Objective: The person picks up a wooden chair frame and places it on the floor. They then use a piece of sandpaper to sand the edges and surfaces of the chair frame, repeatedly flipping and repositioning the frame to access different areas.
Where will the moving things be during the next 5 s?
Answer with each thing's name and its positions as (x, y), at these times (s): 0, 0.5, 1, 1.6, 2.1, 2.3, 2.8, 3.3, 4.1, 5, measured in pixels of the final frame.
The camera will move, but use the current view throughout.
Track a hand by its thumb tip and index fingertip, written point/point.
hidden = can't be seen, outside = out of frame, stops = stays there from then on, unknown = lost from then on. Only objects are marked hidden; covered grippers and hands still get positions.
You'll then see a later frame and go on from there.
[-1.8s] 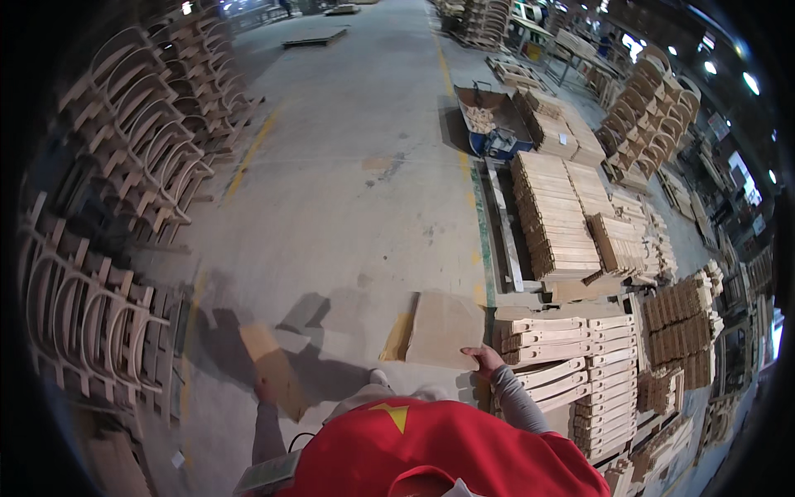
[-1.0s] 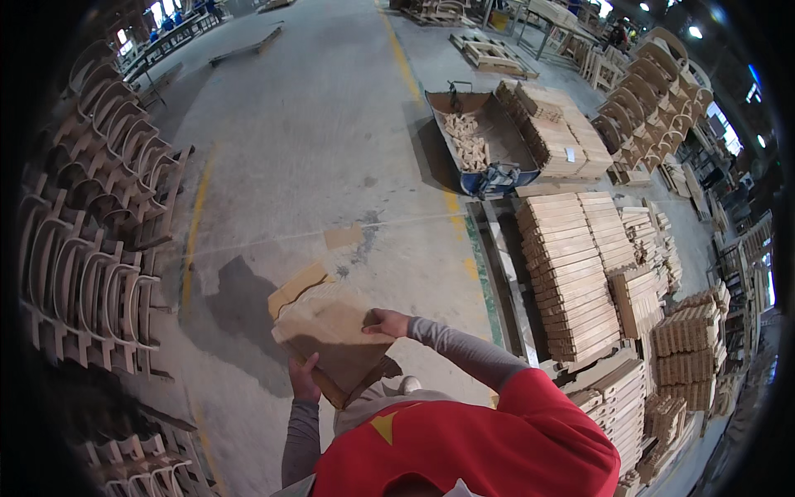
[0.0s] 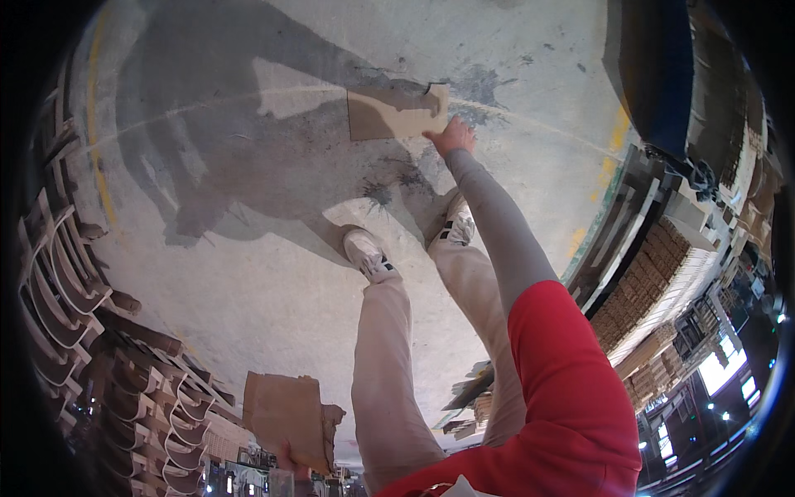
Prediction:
notched brown cardboard piece: (395, 113) (407, 112) (760, 152) hidden hidden hidden hidden hidden hidden hidden
yellow cardboard sheet: (328, 435) (332, 448) (99, 278) hidden hidden hidden hidden hidden hidden hidden
brown cardboard sheet with ragged edge: (284, 415) (281, 424) (160, 233) hidden hidden hidden hidden hidden hidden hidden
left hand: (282, 440)/(283, 428) (281, 452)/(278, 439) (57, 331)/(63, 304) unknown
right hand: (428, 134)/(454, 123) (447, 121)/(457, 127) (764, 174)/(760, 170) unknown

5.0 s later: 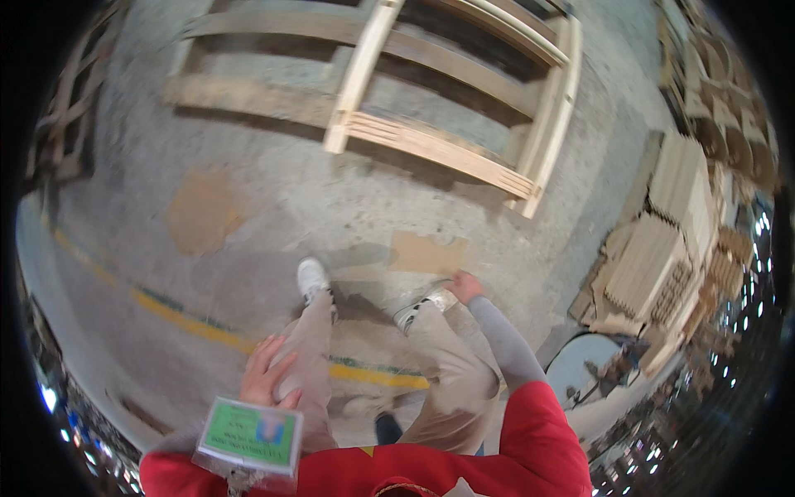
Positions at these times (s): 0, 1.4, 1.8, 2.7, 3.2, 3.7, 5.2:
wooden chair frame: (453, 93) (488, 110) (487, 101) (487, 105) (484, 100) (481, 96) (472, 89)
notched brown cardboard piece: (427, 253) (538, 197) (512, 173) (489, 169) (492, 173) (494, 184) (543, 216)
left hand: (299, 396)/(289, 359) (475, 164)/(467, 162) (481, 165)/(471, 158) (486, 167)/(476, 161) (486, 164)/(473, 163) (485, 162)/(471, 156) (484, 162)/(476, 156)
right hand: (446, 287)/(457, 280) (549, 241)/(554, 233) (535, 221)/(539, 211) (510, 201)/(514, 192) (518, 211)/(518, 201) (506, 225)/(501, 221) (581, 203)/(583, 198)

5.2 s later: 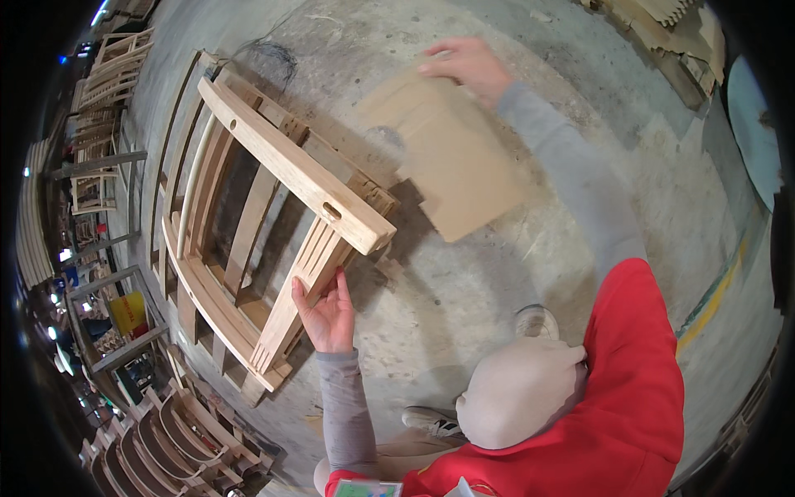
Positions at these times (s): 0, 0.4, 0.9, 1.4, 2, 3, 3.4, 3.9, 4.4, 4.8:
wooden chair frame: (267, 226) (266, 229) (270, 227) (272, 225) (255, 255) stops
notched brown cardboard piece: (447, 155) (369, 204) (368, 205) (371, 204) (328, 207) (328, 207) (328, 207) hidden hidden hidden
left hand: (294, 284)/(312, 265) (293, 284)/(311, 267) (298, 281)/(319, 264) (298, 279)/(317, 263) (328, 445)/(346, 433) (422, 486)/(423, 476) (476, 488)/(477, 477) (442, 493)/(451, 487) (350, 429)/(336, 434) (327, 437)/(329, 436)
right hand: (425, 72)/(426, 61) (317, 147)/(318, 131) (401, 173)/(405, 177) (405, 214)/(406, 219) (460, 275)/(446, 260) (327, 416)/(320, 399) (368, 401)/(363, 387) (346, 405)/(344, 395) (339, 394)/(338, 381) (306, 441)/(297, 436)

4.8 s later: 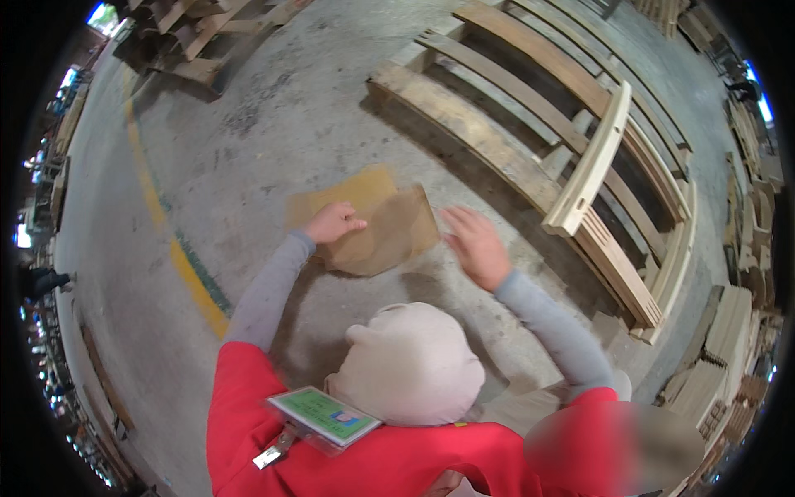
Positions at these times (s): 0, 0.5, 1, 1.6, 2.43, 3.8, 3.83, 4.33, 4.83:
brown cardboard sheet with ragged edge: (383, 232) (405, 297) (465, 294) (429, 217) (449, 267) (379, 218) (387, 215) (516, 203) (529, 188)
small torn brown cardboard piece: hidden hidden hidden hidden hidden (459, 273) (453, 273) (443, 272) (443, 272)
left hand: (363, 227)/(354, 225) (432, 276)/(422, 275) (452, 253)/(445, 247) (416, 199)/(419, 209) (454, 231)/(452, 226) (323, 161)/(330, 166) (333, 152)/(342, 157) (493, 209)/(494, 202) (502, 182)/(499, 173)
right hand: (446, 238)/(447, 219) (434, 266)/(441, 271) (451, 236)/(447, 245) (468, 255)/(469, 226) (464, 229)/(464, 235) (494, 243)/(489, 244) (492, 243)/(488, 243) (520, 248)/(518, 247) (545, 235)/(543, 229)

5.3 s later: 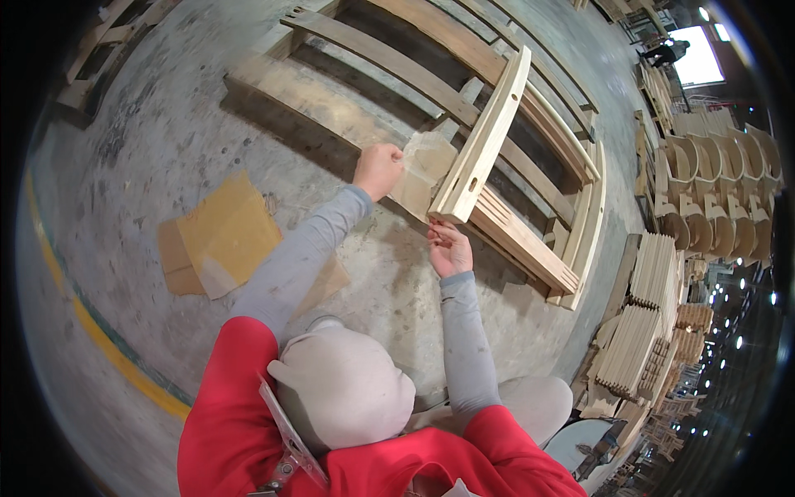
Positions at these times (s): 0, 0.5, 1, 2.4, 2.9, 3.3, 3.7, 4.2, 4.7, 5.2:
wooden chair frame: (528, 184) (525, 184) (529, 183) (541, 177) (541, 177) (541, 177) (537, 171) (527, 169) (528, 171) (526, 164)
small torn brown cardboard piece: (325, 281) (325, 281) (325, 281) (332, 143) (555, 115) (584, 107) (537, 91) (527, 80) (513, 80) (539, 83)
left hand: (402, 164)/(399, 153) (421, 172)/(420, 164) (413, 198)/(412, 202) (265, 162)/(256, 158) (483, 92)/(475, 87) (488, 90)/(465, 95) (490, 71)/(483, 91) (480, 81)/(478, 93) (482, 87)/(481, 98) (466, 86)/(453, 88)
right hand: (437, 229)/(436, 216) (439, 241)/(441, 219) (451, 228)/(455, 220) (387, 158)/(387, 161) (542, 159)/(534, 155) (579, 119)/(581, 123) (537, 111)/(537, 110) (522, 104)/(520, 102) (516, 98)/(509, 91) (553, 78)/(549, 72)

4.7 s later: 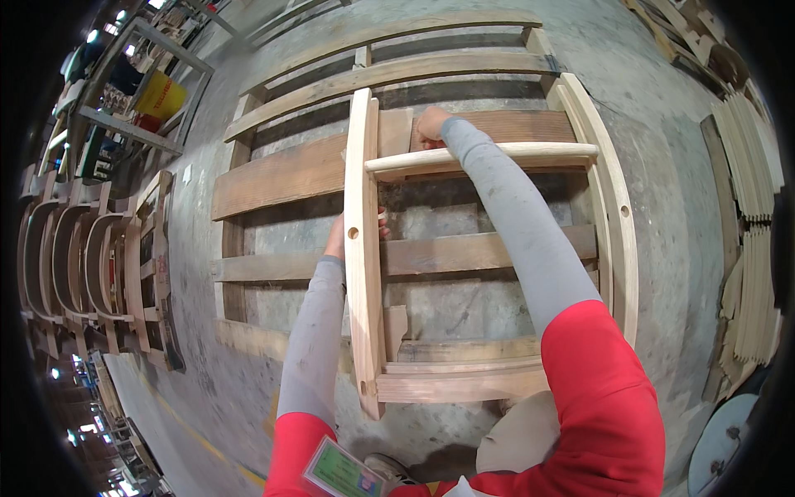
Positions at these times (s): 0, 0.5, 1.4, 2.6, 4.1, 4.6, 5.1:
wooden chair frame: (484, 242) (468, 247) stops
yellow cardboard sheet: (315, 415) (315, 415) (300, 418) (314, 436) (323, 417) (300, 359) (350, 306)
torn pale yellow cardboard piece: hidden hidden hidden hidden (302, 466) (284, 430) (363, 452)
left hand: (355, 203)/(374, 203) (302, 276)/(313, 267) (296, 436)/(296, 431) (277, 429)/(280, 422) (290, 445)/(288, 444) (302, 446)/(288, 435) (352, 469)/(352, 458)
right hand: (422, 142)/(412, 139) (401, 99)/(396, 92) (267, 422)/(266, 413) (267, 425)/(273, 418) (278, 391)/(285, 385) (252, 358)/(260, 349) (256, 275)/(274, 275)

